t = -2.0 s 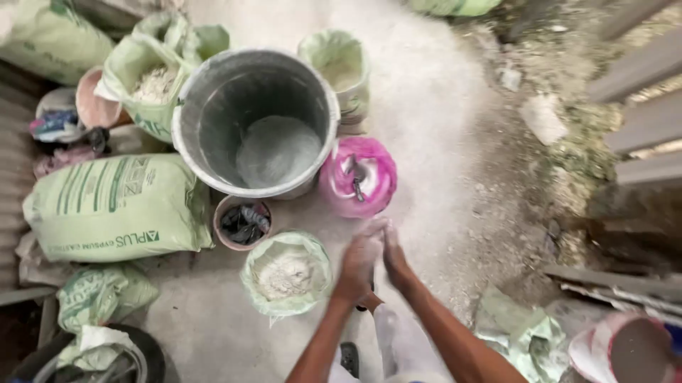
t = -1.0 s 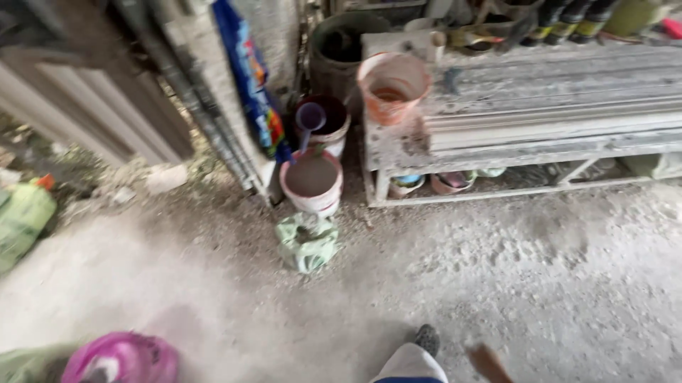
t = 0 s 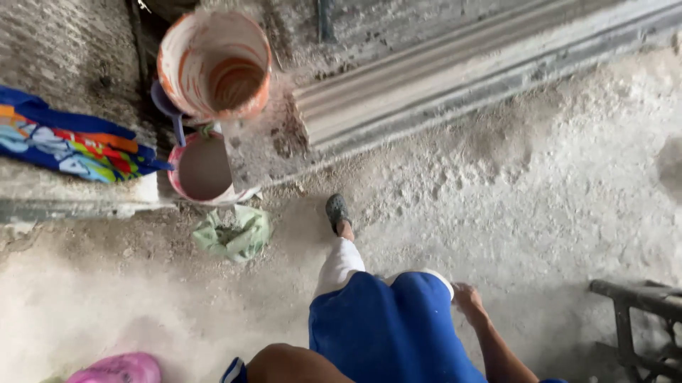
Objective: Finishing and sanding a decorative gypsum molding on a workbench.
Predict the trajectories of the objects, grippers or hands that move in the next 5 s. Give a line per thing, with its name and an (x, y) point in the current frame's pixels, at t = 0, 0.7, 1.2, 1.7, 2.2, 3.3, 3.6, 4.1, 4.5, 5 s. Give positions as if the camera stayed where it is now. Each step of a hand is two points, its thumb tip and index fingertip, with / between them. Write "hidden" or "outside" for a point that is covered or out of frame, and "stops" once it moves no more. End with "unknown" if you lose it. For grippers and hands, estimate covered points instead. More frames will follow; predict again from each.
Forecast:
orange plaster-stained bucket: (215, 66) (221, 59) outside outside stops
narrow metal scraper with reddish handle: hidden outside outside outside (381, 56) (324, 117) (375, 94) (360, 98) (347, 110) (429, 118)
left hand: outside/(449, 367) (236, 92)/(223, 112) (203, 11)/(193, 11) outside (303, 140)/(297, 141) (320, 156)/(303, 141) (322, 159)/(305, 144) (319, 158)/(307, 144) (294, 155)/(288, 157) (321, 94)/(310, 82)
right hand: (451, 287)/(448, 293) (379, 67)/(380, 68) outside (333, 37)/(324, 29) (399, 109)/(394, 107) (338, 146)/(349, 144) (378, 125)/(389, 128) (329, 144)/(332, 143) (351, 140)/(336, 138) (434, 122)/(439, 120)

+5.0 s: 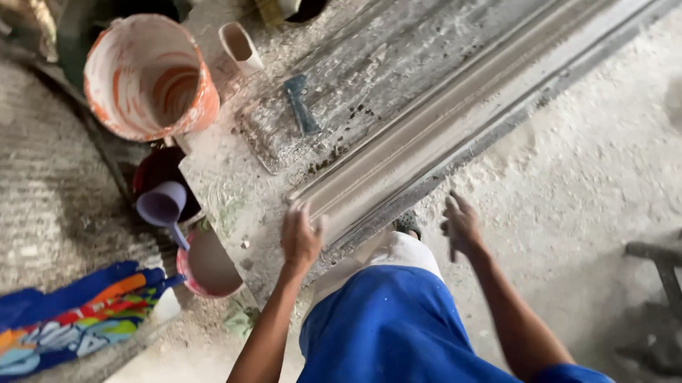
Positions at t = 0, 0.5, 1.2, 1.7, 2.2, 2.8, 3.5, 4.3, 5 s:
narrow metal scraper with reddish handle: (452, 229) (372, 228) (500, 124) (561, 84) (605, 42) outside outside outside outside
left hand: (323, 214)/(307, 200) (353, 220)/(353, 193) (416, 163)/(410, 132) (491, 114)/(485, 81) (498, 110)/(492, 79) outside outside outside outside
right hand: (448, 200)/(451, 191) (364, 228)/(377, 220) (496, 133)/(505, 118) (564, 81)/(551, 84) (598, 55)/(596, 51) (667, 6)/outside outside outside outside

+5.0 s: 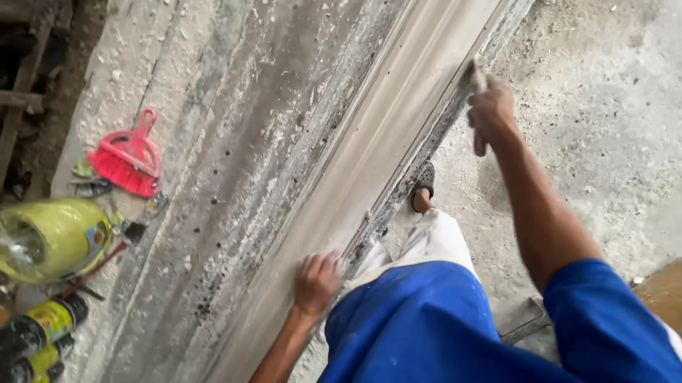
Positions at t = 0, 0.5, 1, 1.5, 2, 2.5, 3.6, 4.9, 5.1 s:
narrow metal scraper with reddish handle: (480, 98) (514, 181) (538, 152) (511, 155) (510, 162) (515, 179) (500, 188) (493, 189) (499, 189)
left hand: (339, 264)/(337, 251) (375, 229)/(371, 212) (365, 249)/(358, 241) (367, 367)/(365, 364) (355, 356)/(356, 353) (337, 283)/(333, 281) (333, 271)/(329, 270) (333, 268)/(282, 263) (336, 275)/(286, 264)
right hand: (474, 81)/(476, 75) (503, 163)/(502, 150) (524, 130)/(525, 117) (490, 141)/(490, 127) (486, 146)/(483, 131) (490, 164)/(490, 148) (477, 175)/(483, 158) (471, 177)/(474, 161) (476, 176)/(480, 160)

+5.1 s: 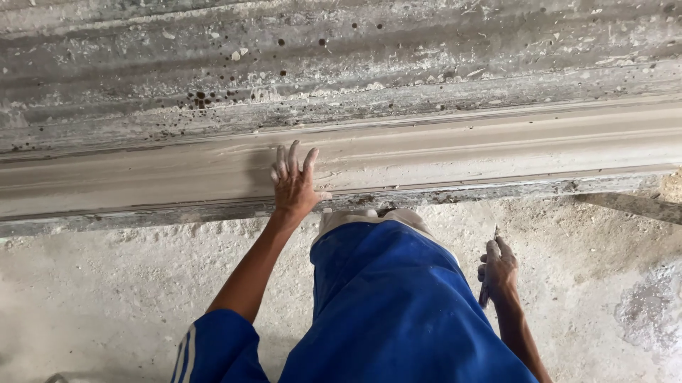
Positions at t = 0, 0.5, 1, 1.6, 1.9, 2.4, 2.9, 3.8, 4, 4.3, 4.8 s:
narrow metal scraper with reddish handle: (490, 266) (491, 268) (496, 271) (484, 264) (491, 270) (495, 202) (582, 185) (634, 181) (645, 189) (665, 177) (617, 176)
left hand: (328, 198)/(313, 148) (312, 198)/(292, 150) (292, 195)/(269, 152) (393, 199)/(408, 184) (381, 200)/(387, 189) (343, 207)/(332, 207) (408, 201)/(401, 189) outside outside outside outside
right hand: (491, 243)/(497, 238) (491, 246)/(500, 239) (497, 247)/(505, 240) (476, 243)/(487, 232) (488, 250)/(499, 242) (512, 190)/(519, 188) (610, 175)/(608, 179) (659, 176)/(647, 178) (667, 177)/(657, 173) outside/(667, 167) (607, 180)/(607, 185)

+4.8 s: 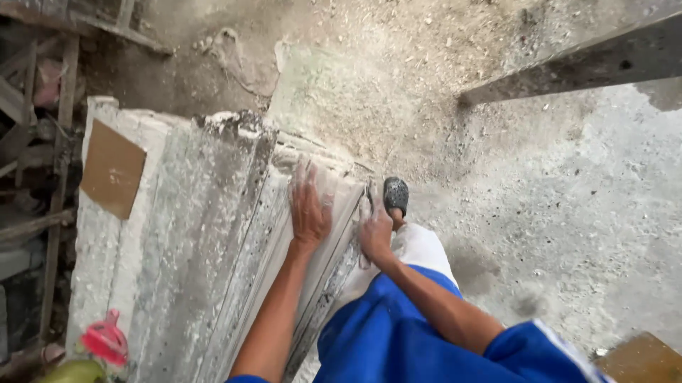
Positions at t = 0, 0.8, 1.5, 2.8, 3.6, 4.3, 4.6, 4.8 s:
narrow metal scraper with reddish handle: (368, 215) (370, 264) (361, 251) (384, 259) (381, 282) (364, 310) (316, 323) (281, 352)
left hand: (330, 195)/(313, 169) (272, 307)/(268, 303) (255, 340)/(240, 327) outside outside outside outside outside
right hand: (362, 232)/(368, 231) (367, 252)/(375, 233) (353, 244)/(360, 228) (384, 255)/(380, 250) (384, 289)/(375, 273) (352, 314)/(352, 296) (318, 328)/(328, 320) (279, 358)/(288, 345)

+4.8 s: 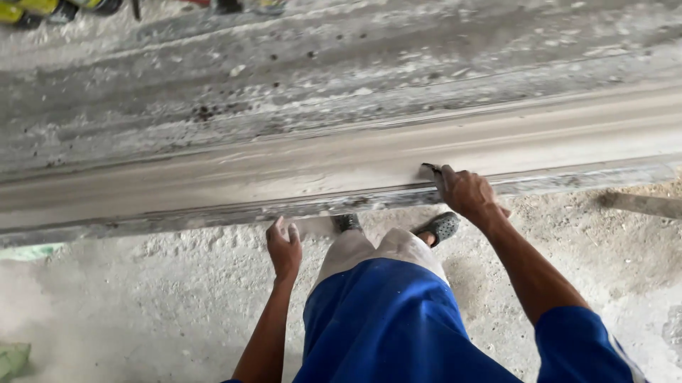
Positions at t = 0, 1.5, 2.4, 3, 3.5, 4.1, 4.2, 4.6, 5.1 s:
narrow metal scraper with reddish handle: (437, 176) (521, 197) (458, 162) (422, 148) (422, 133) (440, 133) (444, 130) (465, 150) (468, 144)
left hand: (292, 224)/(281, 216) (422, 189)/(411, 181) (433, 191)/(399, 195) (437, 182)/(406, 181) (434, 186)/(400, 188) (445, 189)/(411, 188) (449, 185)/(415, 185) (466, 190)/(431, 189) (461, 179)/(419, 181)
right hand: (437, 177)/(444, 179) (524, 193)/(525, 204) (460, 163)/(458, 158) (424, 155)/(423, 149) (424, 132)/(432, 124) (440, 137)/(449, 127) (445, 133)/(458, 124) (458, 153)/(472, 151) (461, 146)/(472, 149)

